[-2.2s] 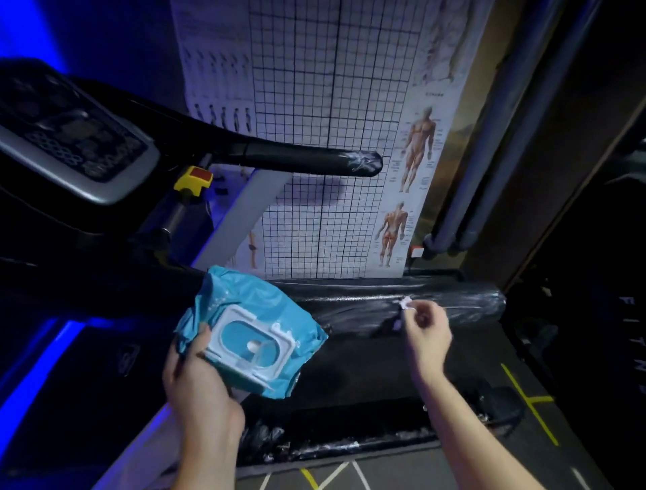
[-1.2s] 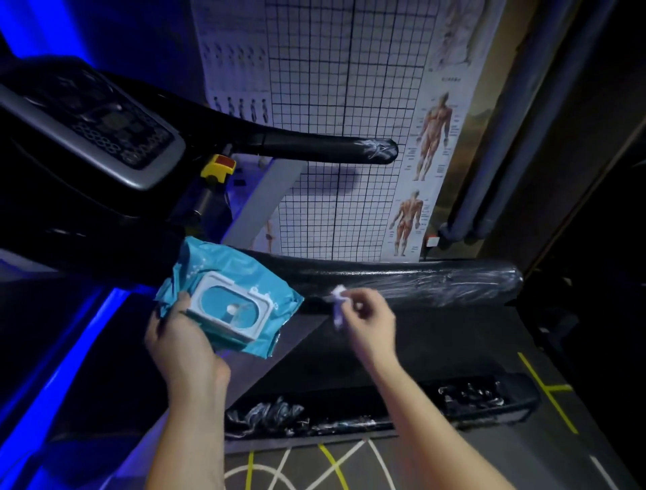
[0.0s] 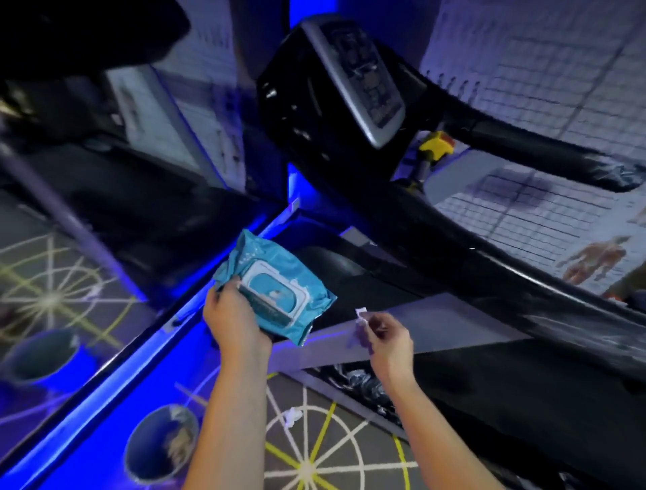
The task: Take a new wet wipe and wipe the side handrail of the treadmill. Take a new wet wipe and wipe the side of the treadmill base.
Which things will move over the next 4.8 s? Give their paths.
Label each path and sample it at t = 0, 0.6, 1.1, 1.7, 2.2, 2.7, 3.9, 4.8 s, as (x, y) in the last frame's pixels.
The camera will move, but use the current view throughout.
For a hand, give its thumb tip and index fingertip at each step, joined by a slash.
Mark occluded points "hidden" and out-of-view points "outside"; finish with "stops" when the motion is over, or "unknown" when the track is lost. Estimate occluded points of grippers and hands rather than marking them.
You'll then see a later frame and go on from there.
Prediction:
teal wet wipe pack: (275, 288) (258, 302) (355, 297) (512, 318) (612, 381) (580, 351) outside outside
white wet wipe: (361, 320) (334, 402) (331, 441) stops
white wet wipe: hidden hidden hidden hidden hidden (617, 398) outside outside
left hand: (243, 282)/(241, 268) (225, 296)/(226, 288) (339, 279)/(344, 271) (503, 296)/(497, 297) (590, 354)/(604, 363) (554, 317)/(568, 320) outside outside
right hand: (362, 319)/(363, 324) (352, 327)/(349, 313) (372, 328)/(363, 322) (501, 361)/(507, 356) (632, 438)/(637, 446) (638, 419)/(639, 425) outside outside

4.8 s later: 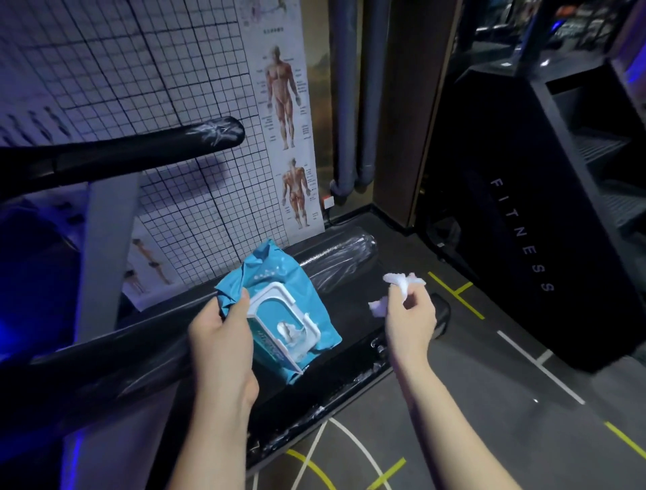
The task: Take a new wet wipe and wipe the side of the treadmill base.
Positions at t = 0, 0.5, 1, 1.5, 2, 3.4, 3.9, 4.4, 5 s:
teal wet wipe pack: (279, 308) (299, 237) (288, 236) (269, 243) (256, 243) (263, 235) (199, 252) (235, 245) (210, 265)
white wet wipe: (397, 288) (366, 234) (374, 248) (345, 231) (366, 265) (353, 256) (339, 262) (339, 292) (328, 246)
left hand: (243, 291)/(252, 281) (265, 219)/(272, 209) (256, 222)/(261, 210) (238, 230)/(243, 221) (222, 229)/(226, 218) (231, 226)/(235, 212) (167, 255)/(157, 244) (199, 250)/(196, 238) (174, 271)/(161, 263)
right hand: (394, 291)/(384, 288) (356, 249)/(365, 223) (377, 258)/(381, 232) (341, 260)/(354, 225) (359, 280)/(363, 250) (357, 259)/(357, 251) (346, 262)/(343, 256) (347, 289)/(343, 290) (327, 255)/(331, 259)

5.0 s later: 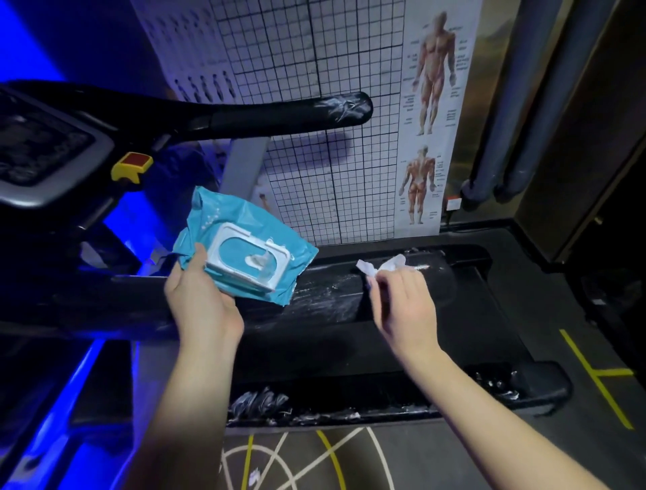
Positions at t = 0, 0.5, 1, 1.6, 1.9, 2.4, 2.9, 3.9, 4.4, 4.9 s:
teal wet wipe pack: (245, 248) (250, 239) (246, 245) (258, 243) (245, 249) (226, 250) (226, 247) (228, 248) (201, 245) (195, 231)
white wet wipe: (384, 267) (388, 300) (393, 285) (356, 334) (362, 279) (353, 283) (326, 318) (332, 268) (280, 336) (283, 307)
left hand: (206, 244)/(204, 232) (209, 238)/(207, 227) (207, 241)/(205, 228) (219, 240)/(217, 230) (204, 247)/(203, 236) (184, 252)/(183, 238) (182, 250)/(181, 235) (184, 251)/(182, 237) (157, 247)/(155, 233) (154, 232)/(151, 219)
right hand: (378, 276)/(383, 282) (368, 313)/(369, 326) (404, 292)/(399, 295) (368, 338)/(366, 322) (373, 294)/(372, 277) (370, 290)/(364, 271) (343, 331)/(334, 316) (349, 284)/(340, 266) (285, 348)/(277, 336) (287, 328)/(278, 310)

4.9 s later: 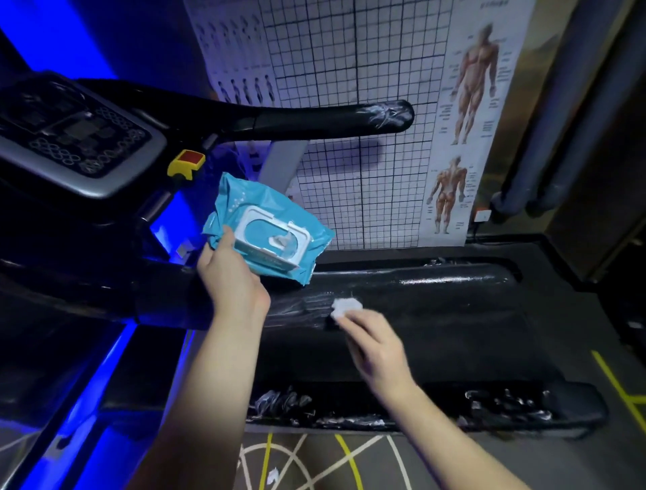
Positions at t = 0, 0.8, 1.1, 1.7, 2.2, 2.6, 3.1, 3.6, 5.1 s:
teal wet wipe pack: (270, 229) (232, 226) (229, 226) (207, 220) (171, 230) (151, 229) (157, 230) (164, 229) (162, 228)
white wet wipe: (345, 308) (318, 313) (382, 306) (348, 310) (253, 330) (246, 333) (249, 315) (226, 313) (250, 309)
left hand: (235, 229)/(230, 216) (195, 220)/(197, 207) (192, 218)/(193, 207) (167, 215)/(170, 204) (128, 227)/(134, 216) (104, 228)/(123, 219) (112, 230)/(144, 225) (117, 229)/(153, 225) (121, 229)/(156, 225)
right hand: (349, 329)/(341, 311) (315, 331)/(310, 315) (390, 326)/(385, 311) (351, 325)/(351, 312) (258, 348)/(248, 341) (250, 352)/(235, 339) (246, 333)/(238, 317) (234, 332)/(226, 320) (251, 316)/(255, 311)

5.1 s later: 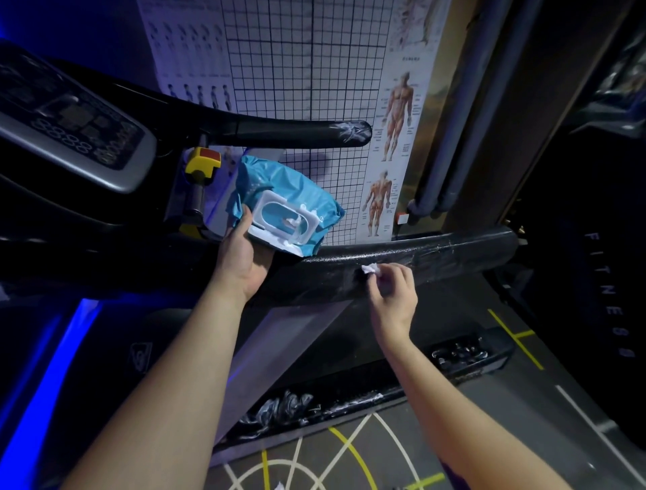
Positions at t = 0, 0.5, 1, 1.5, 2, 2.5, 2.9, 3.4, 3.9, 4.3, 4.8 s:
white wet wipe: (371, 270) (375, 282) (348, 335) (396, 273) (410, 265) (400, 289) (374, 305) (408, 283) (343, 273) (351, 298) (356, 299)
right hand: (373, 276)/(376, 271) (375, 278)/(378, 278) (353, 331)/(353, 327) (396, 274)/(398, 272) (419, 261)/(411, 274) (409, 285)/(405, 290) (383, 298)/(380, 306) (412, 283)/(408, 282) (342, 275)/(344, 272) (352, 293)/(355, 294) (360, 297)/(362, 296)

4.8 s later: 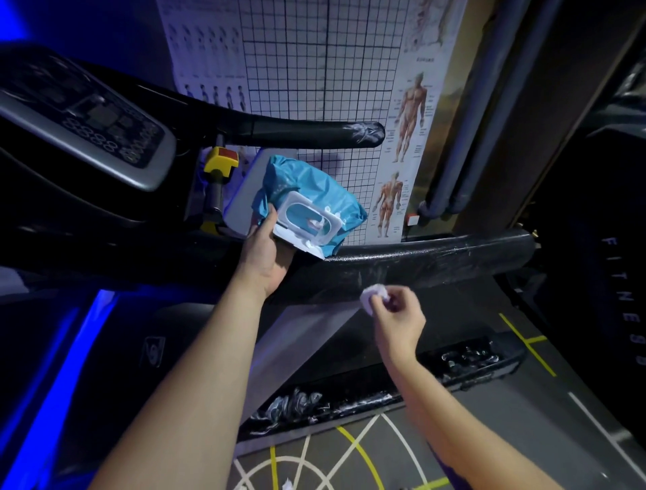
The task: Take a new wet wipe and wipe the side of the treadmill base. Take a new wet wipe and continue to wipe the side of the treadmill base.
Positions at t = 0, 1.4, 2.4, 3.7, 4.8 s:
teal wet wipe pack: (309, 206) (307, 205) (307, 204) (305, 210) (509, 221)
white wet wipe: (373, 298) (334, 321) (336, 336) hidden hidden
white wet wipe: hidden hidden hidden (341, 214) (575, 271)
left hand: (275, 207)/(291, 207) (272, 208)/(286, 207) (272, 208)/(291, 208) (277, 207)/(274, 204) (486, 201)/(488, 194)
right hand: (377, 296)/(380, 295) (338, 329)/(331, 327) (333, 326)/(347, 327) (361, 200)/(362, 210) (589, 245)/(568, 264)

